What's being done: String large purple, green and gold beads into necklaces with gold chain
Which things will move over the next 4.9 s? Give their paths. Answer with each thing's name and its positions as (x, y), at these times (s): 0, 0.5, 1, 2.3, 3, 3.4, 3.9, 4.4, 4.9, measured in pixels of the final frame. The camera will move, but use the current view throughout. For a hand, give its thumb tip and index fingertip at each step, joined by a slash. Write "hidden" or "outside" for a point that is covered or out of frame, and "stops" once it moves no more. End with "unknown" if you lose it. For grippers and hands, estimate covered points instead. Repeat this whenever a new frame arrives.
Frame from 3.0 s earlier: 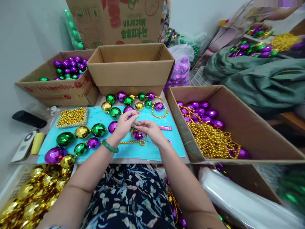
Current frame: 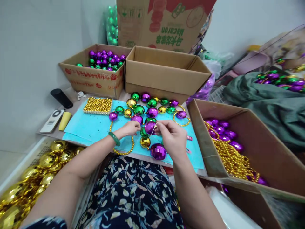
purple, green and gold bead necklace with gold chain: (150, 128) (149, 132) (137, 124) (130, 139) (135, 146) (130, 135) (129, 139) stops
left hand: (140, 131)/(139, 131) (129, 115)/(129, 117) (119, 114)/(120, 116) (120, 124)/(123, 125) (124, 118)/(125, 121) (123, 126)/(127, 122) (124, 126)/(129, 122) (127, 127)/(129, 126) (124, 127)/(123, 129)
right hand: (160, 122)/(157, 125) (148, 115)/(148, 117) (132, 109)/(133, 111) (122, 125)/(124, 127) (127, 125)/(124, 125) (127, 125)/(127, 128) (127, 130)/(128, 131) (127, 126)/(128, 127) (129, 124)/(128, 126)

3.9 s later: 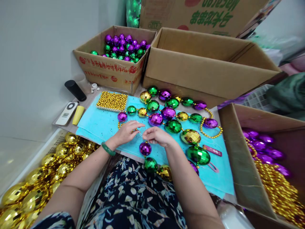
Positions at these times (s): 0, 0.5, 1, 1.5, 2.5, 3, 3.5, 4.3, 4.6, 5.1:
purple, green and gold bead necklace with gold chain: (145, 148) (148, 147) (145, 146) (142, 135) (144, 138) (142, 148) (143, 146) (145, 146) stops
left hand: (140, 130)/(146, 126) (143, 132)/(146, 131) (140, 131)/(139, 133) (142, 126)/(138, 127) (132, 130)/(132, 133) (137, 129)/(133, 133) (134, 126)/(133, 128) (139, 130)/(136, 133) (141, 129)/(136, 133) (138, 132)/(138, 135)
right hand: (144, 137)/(144, 138) (144, 133)/(145, 133) (146, 129)/(145, 130) (141, 139)/(139, 140) (155, 120)/(158, 123) (148, 124)/(152, 126) (143, 137)/(149, 140) (143, 125)/(148, 129) (144, 125)/(148, 129) (142, 137)/(142, 140)

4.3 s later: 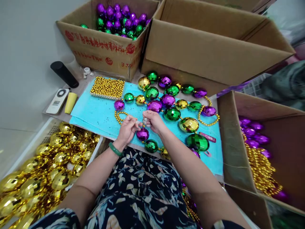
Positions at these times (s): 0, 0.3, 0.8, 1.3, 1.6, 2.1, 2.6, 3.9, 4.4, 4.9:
purple, green and gold bead necklace with gold chain: (142, 134) (143, 135) (144, 136) (146, 140) (146, 138) (145, 138) (147, 137) (146, 139) (146, 137) (147, 137)
left hand: (137, 117)/(134, 121) (139, 117)/(134, 121) (136, 120)/(136, 123) (127, 111)/(129, 110) (128, 120)/(134, 110) (134, 123)/(133, 126) (137, 123)/(136, 128) (139, 131)/(137, 135) (141, 128)/(139, 132) (140, 129)/(138, 131)
right hand: (141, 113)/(146, 117) (142, 112)/(147, 117) (139, 126)/(140, 128) (142, 130)/(143, 132) (139, 129)/(139, 130) (137, 127)/(139, 128) (140, 117)/(143, 118) (138, 118)/(141, 120) (139, 118)/(143, 119) (128, 142)/(127, 141)

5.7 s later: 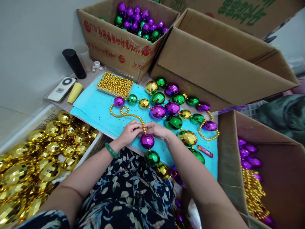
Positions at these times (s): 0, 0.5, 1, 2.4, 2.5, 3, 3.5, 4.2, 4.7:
purple, green and gold bead necklace with gold chain: (147, 141) (146, 138) (142, 139) (144, 133) stops
left hand: (143, 129)/(143, 132) (138, 130)/(139, 133) (132, 125)/(137, 123) (141, 100)/(142, 99) (143, 107)/(142, 103) (144, 117)/(145, 117) (145, 116)/(145, 119) stops
right hand: (143, 134)/(140, 132) (145, 129)/(145, 129) (157, 121)/(159, 123) (143, 115)/(142, 117) (144, 115)/(143, 116) (148, 114)/(147, 114) (147, 112)/(144, 112) (147, 113)/(145, 114) (145, 120)/(143, 122)

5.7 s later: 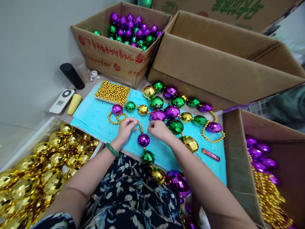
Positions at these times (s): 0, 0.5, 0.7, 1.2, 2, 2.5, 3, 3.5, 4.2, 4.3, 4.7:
purple, green and gold bead necklace with gold chain: (143, 140) (142, 140) (143, 142) (144, 143) (144, 143) (144, 144) (143, 143) (145, 137) (143, 143) (146, 139) (175, 144)
left hand: (138, 121)/(136, 123) (136, 122)/(133, 123) (139, 121)/(135, 122) (142, 123)/(140, 125) (148, 125)/(147, 128) (143, 126)/(146, 126) (141, 125)/(146, 126) (136, 119)/(136, 119) (143, 121)/(139, 123) (145, 118)/(144, 120) (175, 128)/(175, 126)
right hand: (150, 130)/(149, 130) (158, 124)/(160, 126) (151, 120)/(154, 122) (148, 125)/(150, 126) (147, 117)/(145, 118) (145, 130)/(145, 134) (141, 128)/(141, 128) (155, 117)/(157, 122) (149, 124)/(153, 128) (146, 126)/(148, 125) (178, 119)/(174, 121)

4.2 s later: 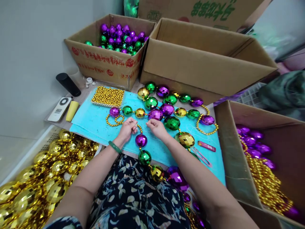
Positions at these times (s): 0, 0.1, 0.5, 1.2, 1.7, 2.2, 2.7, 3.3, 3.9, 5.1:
purple, green and gold bead necklace with gold chain: (141, 141) (143, 136) (168, 136) (208, 162) (207, 157) (200, 157) (180, 151) (182, 146) (195, 148) (194, 145)
left hand: (139, 119)/(136, 122) (140, 117)/(139, 118) (166, 122)/(167, 120) (225, 149)/(214, 148) (170, 153)/(164, 148) (178, 101)/(167, 104) (182, 144)/(176, 139) (185, 140)/(188, 130) (175, 127)/(162, 131) (150, 117)/(145, 119)
right hand: (145, 122)/(149, 126) (142, 125)/(144, 123) (167, 113)/(164, 115) (257, 158)/(252, 144) (216, 146)/(214, 142) (195, 138)/(192, 134) (184, 141)/(184, 137) (193, 136)/(189, 138) (208, 138)/(201, 139) (208, 135)/(205, 136)

